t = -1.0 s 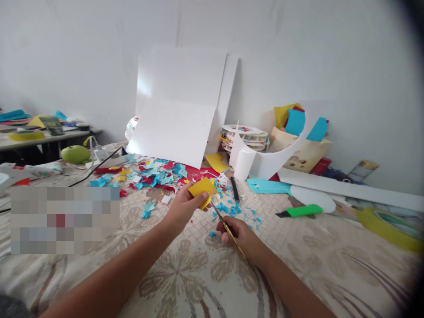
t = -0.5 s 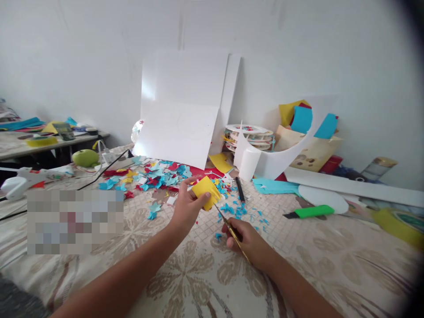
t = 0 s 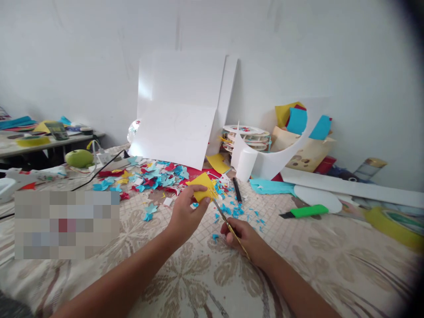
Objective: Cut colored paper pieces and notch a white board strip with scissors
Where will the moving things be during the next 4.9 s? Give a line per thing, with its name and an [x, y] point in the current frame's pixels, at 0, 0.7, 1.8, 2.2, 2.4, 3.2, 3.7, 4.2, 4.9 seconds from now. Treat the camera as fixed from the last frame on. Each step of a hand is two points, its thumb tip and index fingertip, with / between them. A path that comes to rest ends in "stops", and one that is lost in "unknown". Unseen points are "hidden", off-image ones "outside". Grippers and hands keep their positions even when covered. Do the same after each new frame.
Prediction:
fringed yellow paper square: [203, 187] [208, 191] [205, 188] [208, 190] [209, 191] stops
left hand: [207, 199]/[206, 191] [214, 202]/[207, 193] [210, 199]/[203, 188] [214, 202]/[207, 191] stops
right hand: [225, 234]/[224, 237] [224, 236]/[225, 238] [216, 237]/[225, 239] [218, 233]/[225, 238] stops

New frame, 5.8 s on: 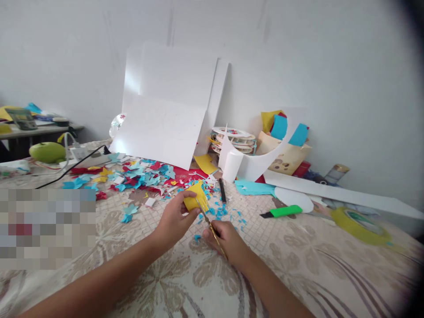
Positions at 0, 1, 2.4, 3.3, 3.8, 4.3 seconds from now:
gold-handled scissors: [210, 225] [210, 224] [202, 234] [208, 238] [210, 240] [228, 218]
fringed yellow paper square: [195, 198] [197, 198] hidden [166, 172] [171, 181] [208, 220]
right hand: [201, 233]/[214, 241] [203, 231]/[214, 241] [195, 250]/[214, 248] [202, 252]/[217, 254] [205, 253]/[219, 255] [215, 226]/[217, 226]

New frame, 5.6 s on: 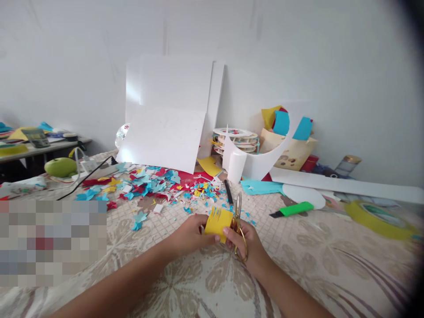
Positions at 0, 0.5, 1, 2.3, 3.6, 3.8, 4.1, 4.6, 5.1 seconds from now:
gold-handled scissors: [237, 222] [240, 222] [239, 220] [218, 236] stops
fringed yellow paper square: [219, 223] [214, 210] [220, 218] [190, 193] [201, 203] stops
left hand: [220, 238]/[220, 237] [212, 223]/[214, 218] [220, 227]/[215, 224] [196, 202]/[188, 189] [204, 212]/[197, 197] stops
right hand: [224, 228]/[226, 234] [229, 224]/[230, 231] [229, 221]/[228, 230] [210, 248]/[223, 254] [209, 246]/[221, 251] stops

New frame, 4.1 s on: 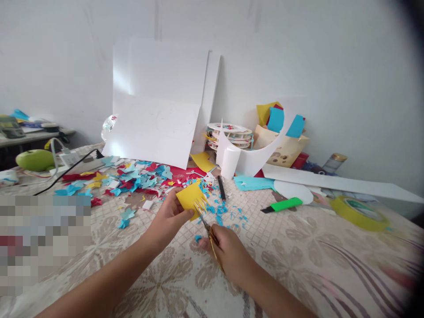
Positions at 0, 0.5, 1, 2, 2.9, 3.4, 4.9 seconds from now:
gold-handled scissors: [209, 230] [209, 230] [209, 229] [210, 230] [226, 217] hidden [237, 211]
fringed yellow paper square: [191, 199] [191, 200] [191, 200] [193, 200] [189, 200] [208, 226] [222, 218]
left hand: [197, 209]/[190, 194] [197, 207]/[189, 194] [197, 208]/[190, 193] [200, 210]/[192, 194] [195, 208]/[194, 201] [208, 227]/[206, 234] [189, 178]/[189, 175]
right hand: [199, 243]/[212, 248] [199, 242]/[212, 248] [200, 241]/[214, 248] [201, 240]/[216, 249] [216, 216]/[221, 231] unknown

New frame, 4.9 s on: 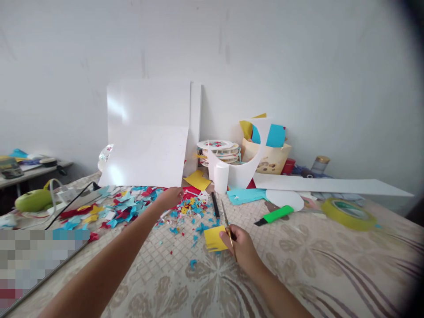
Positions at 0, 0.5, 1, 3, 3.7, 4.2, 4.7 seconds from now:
gold-handled scissors: [229, 229] [230, 228] [228, 229] [223, 234] [229, 230] [220, 237] [223, 251]
fringed yellow paper square: [215, 238] [217, 236] [216, 238] [211, 242] [214, 238] [209, 253] [217, 259]
tiny yellow paper cutout: hidden hidden hidden hidden [190, 229] [189, 236] [192, 241]
left hand: [183, 199]/[184, 195] [190, 200]/[191, 196] [183, 200]/[185, 196] [195, 190]/[196, 187] [189, 226]/[191, 226] [182, 223]/[192, 223] [184, 223]/[195, 224]
right hand: [221, 233]/[224, 239] [223, 231]/[227, 238] [222, 232]/[227, 240] [220, 238]/[227, 244] [220, 230]/[224, 240] [212, 246]/[223, 250] [219, 263]/[236, 263]

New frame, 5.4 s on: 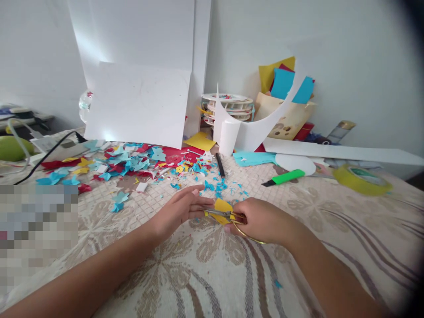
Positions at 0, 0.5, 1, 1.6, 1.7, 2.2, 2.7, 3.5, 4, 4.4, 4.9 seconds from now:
gold-handled scissors: [231, 216] [237, 213] [242, 221] [241, 223] [241, 222] [239, 223] [238, 225] [236, 224] [235, 219] [240, 218] [236, 226]
left hand: [200, 190]/[207, 187] [194, 188]/[204, 189] [207, 206]/[205, 192] [208, 213]/[207, 200] [207, 212]/[207, 199] [207, 212]/[207, 200] [206, 214]/[210, 202] [201, 204]/[207, 195] [197, 198]/[206, 198] [194, 193]/[206, 193] [193, 189]/[203, 191]
right hand: [229, 229]/[245, 228] [235, 226]/[254, 226] [244, 239]/[262, 235] [243, 242]/[256, 239] [243, 241]/[257, 238] [242, 241]/[256, 237] [238, 242]/[257, 237] [233, 239]/[254, 235] [235, 235]/[248, 234] [239, 230]/[254, 233] [233, 237]/[250, 242]

